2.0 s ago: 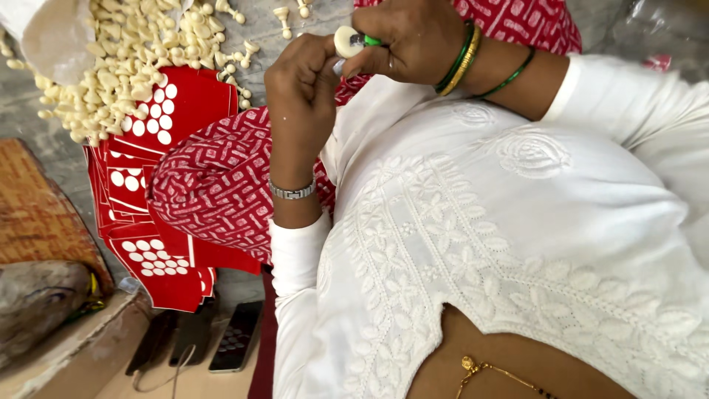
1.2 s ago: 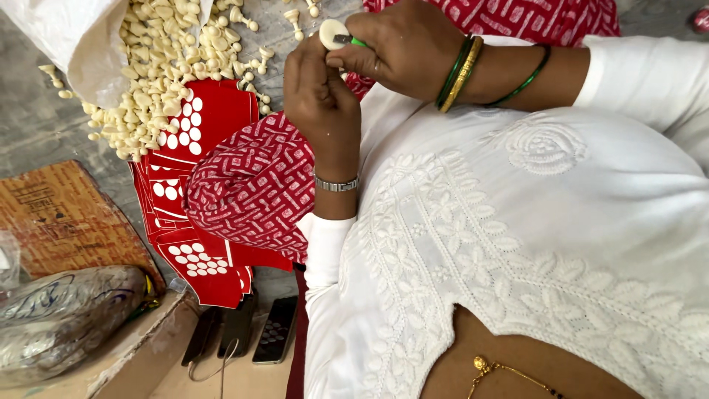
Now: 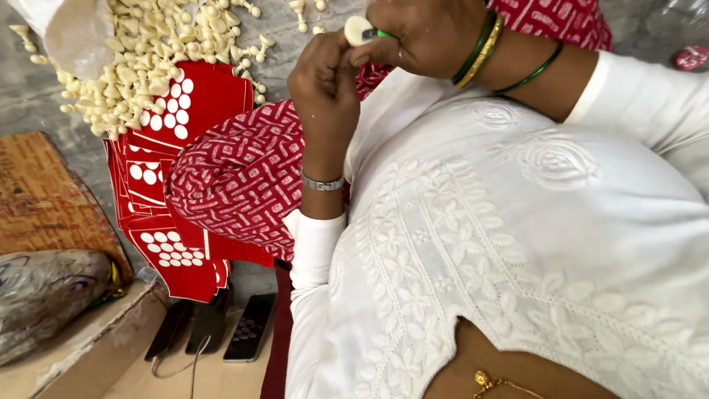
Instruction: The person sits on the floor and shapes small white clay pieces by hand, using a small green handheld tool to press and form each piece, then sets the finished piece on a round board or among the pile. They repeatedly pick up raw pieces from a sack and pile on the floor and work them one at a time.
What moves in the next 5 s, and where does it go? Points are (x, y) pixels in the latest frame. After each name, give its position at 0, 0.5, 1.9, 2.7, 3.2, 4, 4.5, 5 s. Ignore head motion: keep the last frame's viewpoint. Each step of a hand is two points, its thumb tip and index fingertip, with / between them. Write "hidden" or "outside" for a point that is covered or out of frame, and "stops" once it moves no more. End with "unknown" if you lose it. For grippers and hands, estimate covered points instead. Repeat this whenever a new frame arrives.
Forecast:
green handheld cutter: (382, 33) (376, 23) (380, 18) (364, 13) (344, 35) outside outside outside
white chess piece: (358, 31) (354, 24) (353, 17) (339, 6) (310, 1) outside hidden hidden
left hand: (346, 48)/(353, 30) (342, 43)/(352, 27) (340, 36)/(348, 21) (325, 33)/(317, 9) (311, 19)/outside outside unknown
right hand: (362, 60)/(397, 34) (355, 57)/(399, 26) (354, 52)/(405, 21) (334, 44)/(361, 15) (335, 56)/(321, 9) outside unknown

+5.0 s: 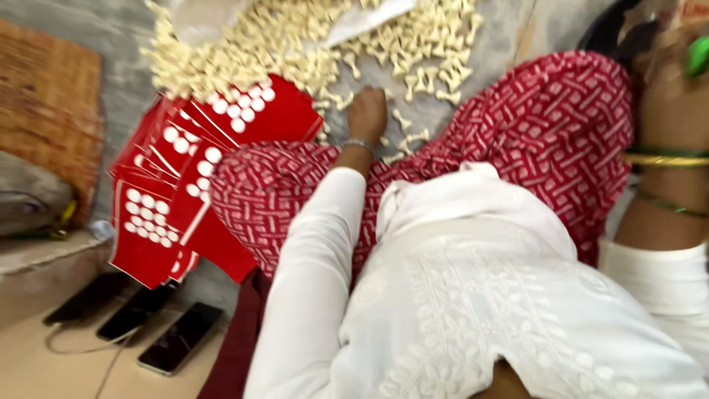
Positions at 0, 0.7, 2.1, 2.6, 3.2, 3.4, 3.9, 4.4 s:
green handheld cutter: (698, 55) (606, 53) (451, 110) (461, 125) (449, 133) (446, 140) (451, 134) (446, 137)
white chess piece: hidden (277, 78) (409, 129) (430, 120) (436, 128) (434, 126) (436, 126) (432, 120)
left hand: (382, 92)/(383, 91) (278, 100)/(267, 73) (403, 135)/(409, 126) (421, 131)/(429, 117) (416, 139)/(431, 124) (413, 138)/(428, 123) (417, 139)/(431, 123) (415, 127)/(421, 114)
right hand: (681, 23)/(686, 6) (601, 23)/(572, 19) (415, 127)/(414, 115) (444, 136)/(457, 120) (429, 145)/(452, 116) (423, 144)/(448, 132) (429, 144)/(458, 128) (420, 146)/(447, 129)

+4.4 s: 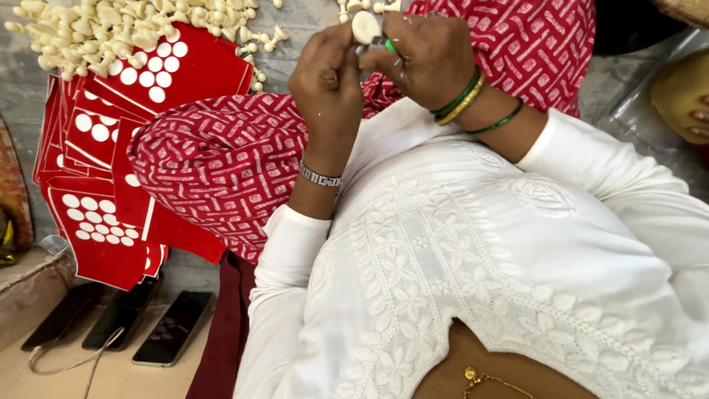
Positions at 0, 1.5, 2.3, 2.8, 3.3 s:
green handheld cutter: (388, 45) (393, 67) hidden hidden hidden
left hand: (350, 42)/(352, 22) (354, 53)/(352, 37) (583, 310)/(626, 300) unknown
right hand: (361, 64)/(388, 36) (365, 76)/(390, 62) unknown

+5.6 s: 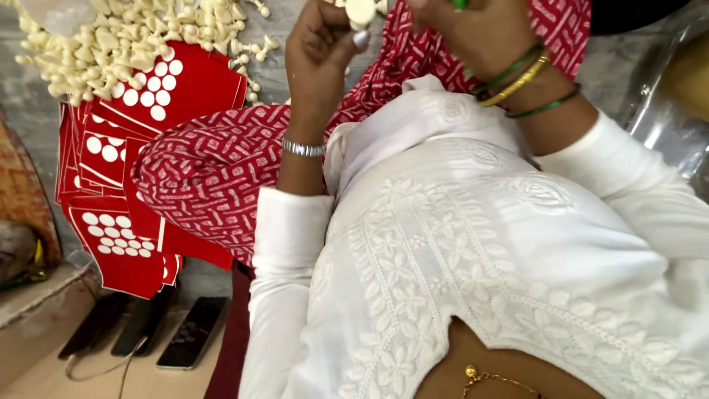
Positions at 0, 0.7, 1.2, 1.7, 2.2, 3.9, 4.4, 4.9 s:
green handheld cutter: hidden (417, 32) (402, 49) (402, 47) (402, 58) (376, 66) hidden hidden
white chess piece: (360, 11) (383, 42) (380, 43) (379, 44) (380, 49) (340, 27) hidden hidden
left hand: (360, 34)/(350, 22) (370, 59)/(378, 38) (363, 61)/(369, 39) (356, 68)/(367, 39) (362, 72)/(372, 47) (338, 39)/(355, 30) (259, 66)/(238, 44) (266, 61)/(260, 51)

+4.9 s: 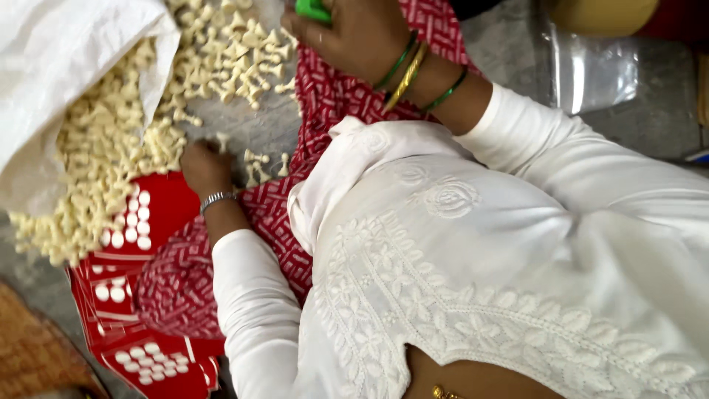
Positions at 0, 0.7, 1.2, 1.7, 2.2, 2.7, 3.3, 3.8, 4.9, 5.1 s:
green handheld cutter: hidden (328, 86) (301, 103) (309, 114) hidden hidden outside (291, 71) (308, 90) (308, 86)
white chess piece: hidden (292, 115) (288, 113) (244, 117) hidden hidden hidden hidden hidden hidden
white chess piece: hidden hidden hidden hidden hidden hidden hidden (264, 97) (308, 128) (303, 122)
left hand: (223, 153)/(214, 147) (295, 124)/(290, 112) (287, 128)/(282, 113) (263, 133)/(263, 115) (240, 127)/(218, 113) (242, 163)/(235, 155) (235, 156)/(232, 151) (252, 112)/(255, 95) (304, 142)/(312, 132) (301, 140)/(305, 129)

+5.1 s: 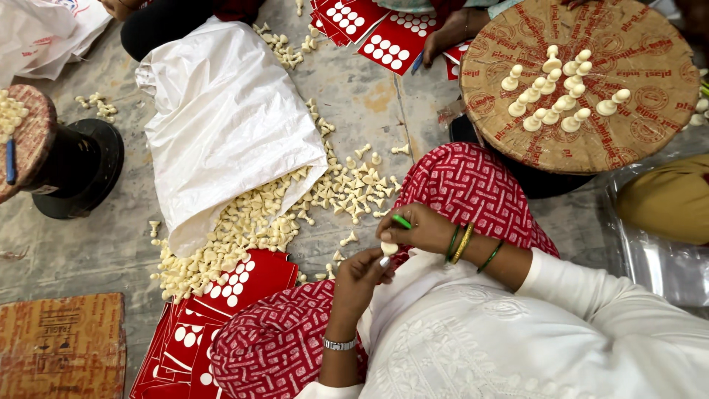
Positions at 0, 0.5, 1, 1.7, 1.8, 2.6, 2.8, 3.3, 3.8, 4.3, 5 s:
green handheld cutter: (401, 222) (398, 239) (399, 238) (412, 224) (407, 219) (408, 236) (407, 237) (402, 243) (400, 248) stops
white chess piece: (389, 246) (387, 245) (378, 237) (376, 234) (378, 228) (390, 235) (389, 235) (390, 239) (385, 243) stops
left hand: (383, 259)/(388, 252) (387, 253)/(389, 246) (379, 250)/(383, 238) (372, 250)/(374, 239) (376, 248)/(374, 234) (382, 249)/(382, 234) (379, 255)/(381, 235) (377, 260)/(382, 238) (372, 266)/(377, 242) (376, 260)/(381, 247) (377, 257)/(380, 242)
right hand: (383, 237)/(378, 237) (391, 239)/(379, 232) (387, 242)/(376, 231) (388, 241)/(392, 219) (391, 235)/(396, 217) (398, 253)/(408, 233) (395, 251)/(407, 238) (390, 255)/(406, 246) (384, 259)/(399, 256) (383, 264)/(406, 259) (384, 260)/(409, 252)

